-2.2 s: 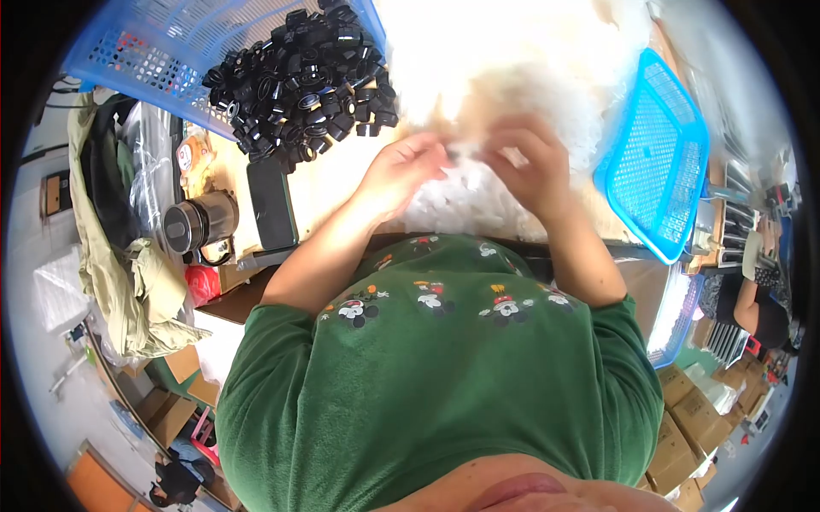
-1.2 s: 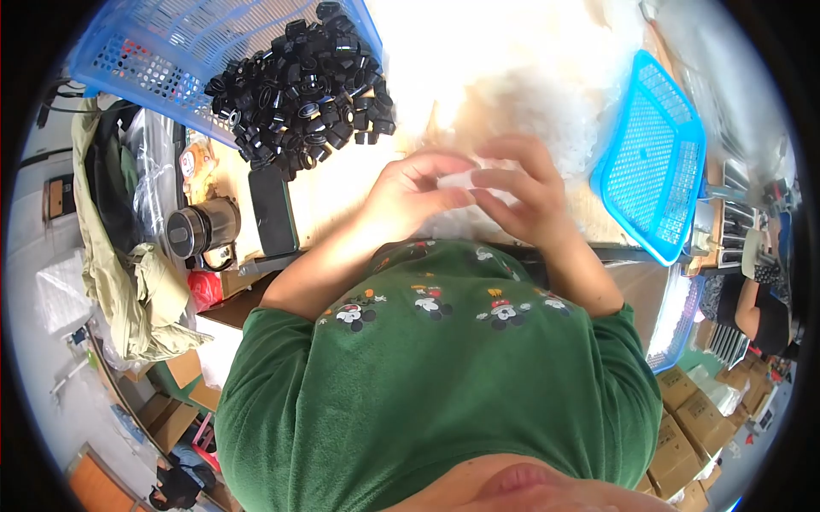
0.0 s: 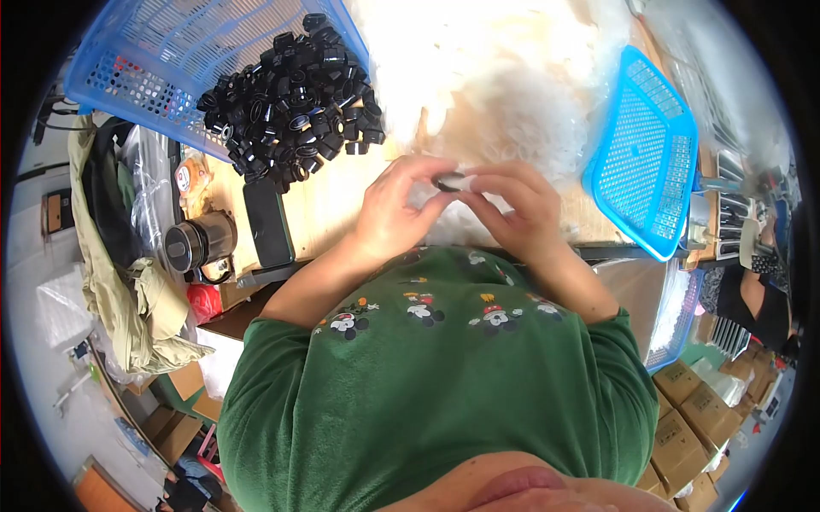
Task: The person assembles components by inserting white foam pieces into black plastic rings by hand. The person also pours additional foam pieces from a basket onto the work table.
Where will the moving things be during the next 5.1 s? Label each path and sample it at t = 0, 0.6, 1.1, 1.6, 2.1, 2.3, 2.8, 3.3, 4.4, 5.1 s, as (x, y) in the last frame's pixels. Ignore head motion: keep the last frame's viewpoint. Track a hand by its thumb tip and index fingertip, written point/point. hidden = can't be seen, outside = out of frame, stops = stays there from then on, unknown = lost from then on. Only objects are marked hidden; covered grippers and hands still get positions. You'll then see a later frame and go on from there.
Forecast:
black plastic ring: (447, 182) (455, 177) (464, 169) (470, 163) (466, 175) (470, 187) (464, 189) (441, 204) (415, 197) (424, 192)
white foam strip: (461, 182) (470, 176) (483, 163) hidden hidden hidden hidden hidden hidden hidden
left hand: (446, 194)/(441, 163) (455, 195)/(444, 159) (448, 184)/(446, 175) (440, 186)/(437, 179) (451, 191)/(446, 187) (450, 202)/(447, 199) (441, 209)/(440, 207) (430, 217)/(438, 187) (407, 210)/(411, 186) (411, 200)/(413, 178)
right hand: (468, 193)/(474, 182) (468, 190)/(480, 177) (477, 170)/(486, 162) (481, 168)/(486, 159) (469, 195)/(469, 179) (474, 204)/(471, 189) (468, 203)/(466, 191) (448, 215)/(445, 204) (435, 153)/(449, 145) (452, 203)/(458, 187)

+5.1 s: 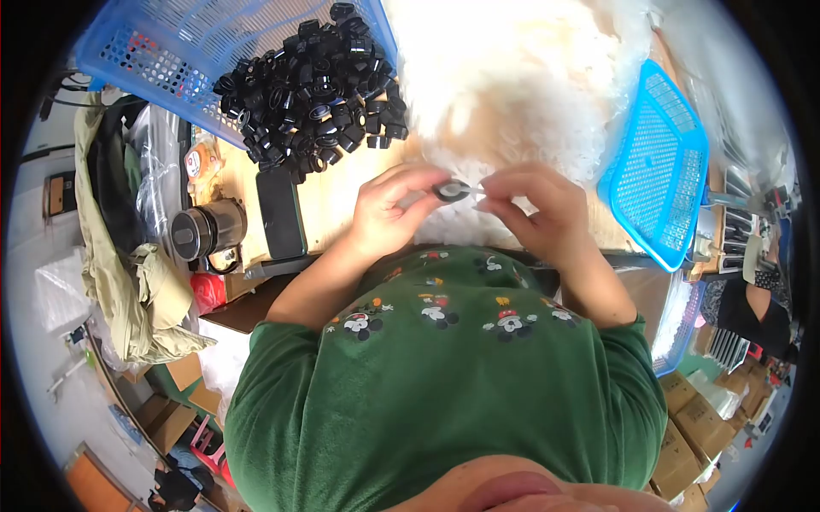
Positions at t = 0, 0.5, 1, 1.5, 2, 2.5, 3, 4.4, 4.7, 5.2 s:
black plastic ring: (452, 191) (456, 187) (463, 191) (469, 194) (470, 193) (460, 182) (462, 186) (532, 210) (555, 232) (564, 256)
left hand: (438, 198)/(442, 176) (444, 200)/(449, 173) (445, 201)/(453, 175) (449, 205)/(459, 180) (456, 204)/(462, 179) (447, 196)/(448, 171) (457, 201)/(459, 169) outside outside (249, 511)/outside
right hand: (484, 204)/(493, 188) (474, 208)/(487, 197) (481, 203)/(488, 197) (477, 212)/(486, 195) (468, 226)/(479, 199) (514, 137)/(517, 134) (482, 195)/(478, 183) (526, 231)/(543, 211) (544, 240)/(565, 215) (556, 264)/(573, 249)

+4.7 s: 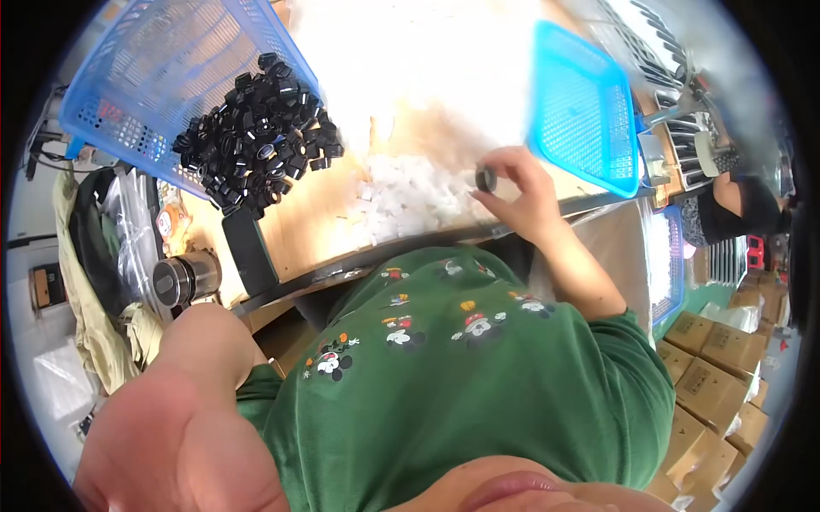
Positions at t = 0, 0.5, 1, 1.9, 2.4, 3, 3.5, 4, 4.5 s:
black plastic ring: (486, 179) (507, 203) hidden hidden hidden hidden hidden hidden hidden
black plastic ring: hidden hidden hidden hidden hidden hidden (354, 174) (383, 187) (403, 180)
white foam strip: hidden hidden hidden (404, 171) (416, 186) (422, 174) (409, 170) (395, 178) (414, 172)
right hand: (480, 193)/(487, 160) (503, 215)/(511, 192) (554, 243)/(553, 236) (410, 180)/(420, 165) (423, 204)/(426, 186) (431, 181)/(436, 173) (415, 173)/(417, 171) (407, 187)/(413, 182) (411, 182)/(415, 173)

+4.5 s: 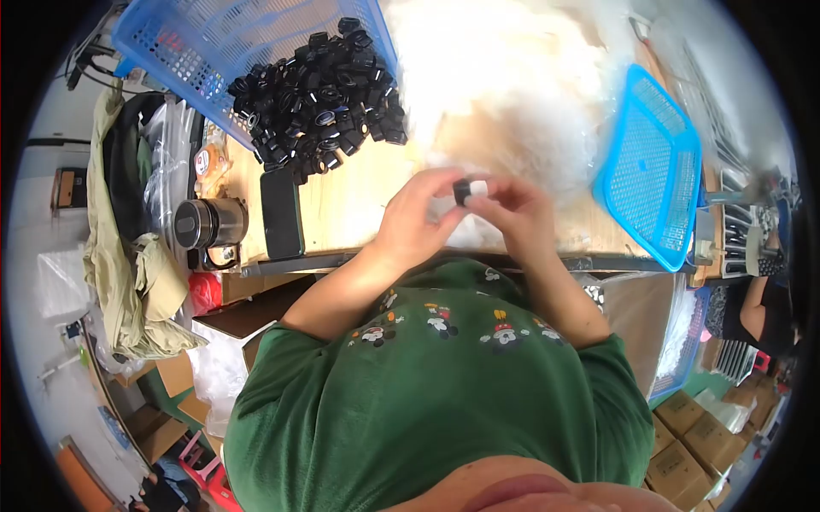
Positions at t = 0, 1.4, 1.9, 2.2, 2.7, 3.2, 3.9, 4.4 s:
black plastic ring: (464, 192) (486, 195) (477, 199) (462, 207) (451, 200) (445, 193) (453, 198) (455, 197)
left hand: (465, 206)/(455, 170) (473, 212)/(470, 211) (444, 215)/(447, 193) (453, 226)/(457, 194) (448, 217)/(449, 190) (443, 211)/(440, 181) (450, 211)/(449, 183) (452, 210)/(451, 186)
right hand: (472, 198)/(478, 188) (499, 191)/(491, 189) (478, 210)/(480, 207) (483, 195)/(486, 190) (511, 159)/(509, 141) (514, 174)/(517, 162) (480, 209)/(477, 201) (474, 212)/(479, 200)

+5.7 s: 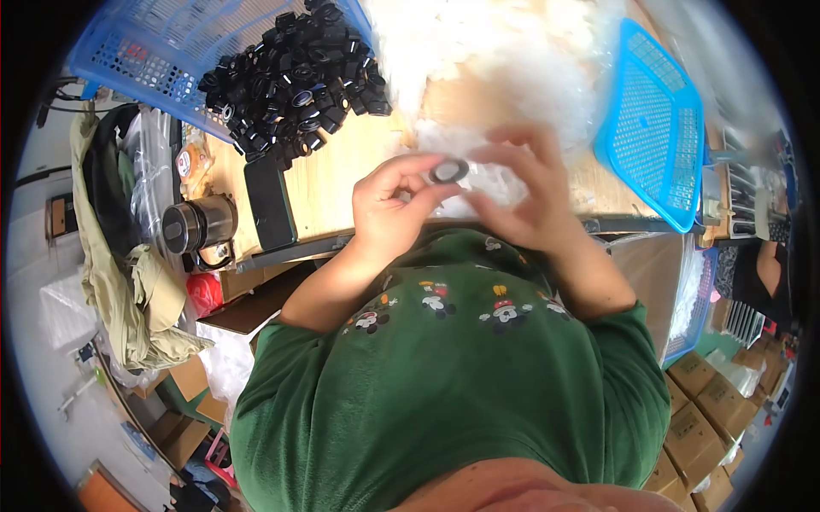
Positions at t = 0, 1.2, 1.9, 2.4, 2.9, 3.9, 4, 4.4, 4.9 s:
black plastic ring: (448, 170) (444, 179) (432, 169) (427, 164) (435, 165) (455, 178) (457, 181) hidden hidden
left hand: (441, 191)/(438, 159) (437, 190)/(436, 163) (433, 187)/(423, 157) (428, 184)/(418, 154) (438, 185)/(428, 154) (448, 191)/(444, 167) (451, 197)/(447, 170) (437, 113)/(417, 75) (385, 127)/(376, 105)
right hand: (474, 190)/(478, 162) (482, 192)/(469, 181) (509, 133)/(508, 127) (510, 122)/(504, 107) (494, 141)/(490, 122) (465, 196)/(464, 172) (467, 197)/(464, 174) (621, 238)/(618, 214) (487, 69)/(480, 62)

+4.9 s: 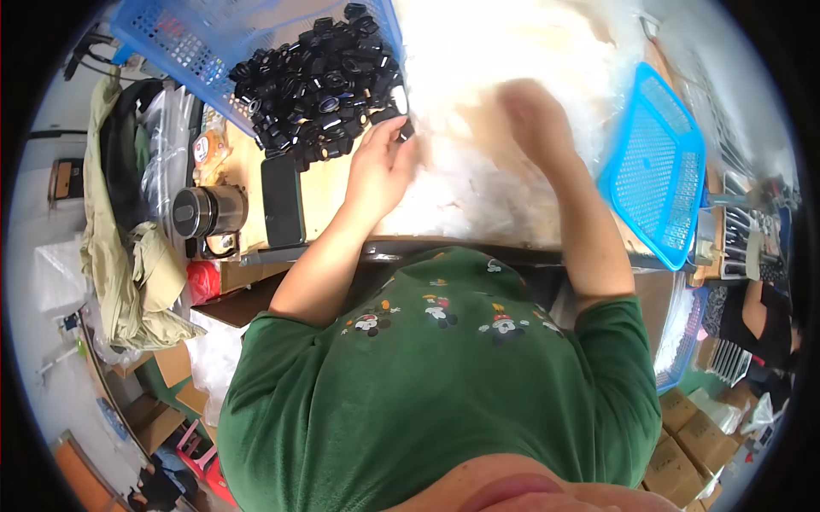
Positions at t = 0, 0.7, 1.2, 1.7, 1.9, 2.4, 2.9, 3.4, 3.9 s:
black plastic ring: hidden hidden (386, 154) (386, 154) (386, 154) (395, 170) (419, 163) (435, 169) (445, 172)
white foam strip: hidden hidden (447, 166) (459, 181) (464, 189) (486, 183) (452, 168) (447, 167) (457, 171)
left hand: (407, 144)/(402, 122) (395, 168)/(383, 150) (423, 163)/(447, 159) (446, 181)/(453, 176) (462, 196)/(465, 194) (428, 179)/(405, 156) (435, 178)/(418, 145) (443, 182)/(433, 152) (458, 191)/(443, 154)
right hand: (509, 102)/(503, 94) (410, 109)/(408, 105) (459, 167)/(473, 151) (472, 202)/(482, 182) (472, 208)/(481, 187) (491, 196)/(500, 186) (465, 178)/(468, 172) (456, 177)/(461, 170) (465, 167)/(466, 172)

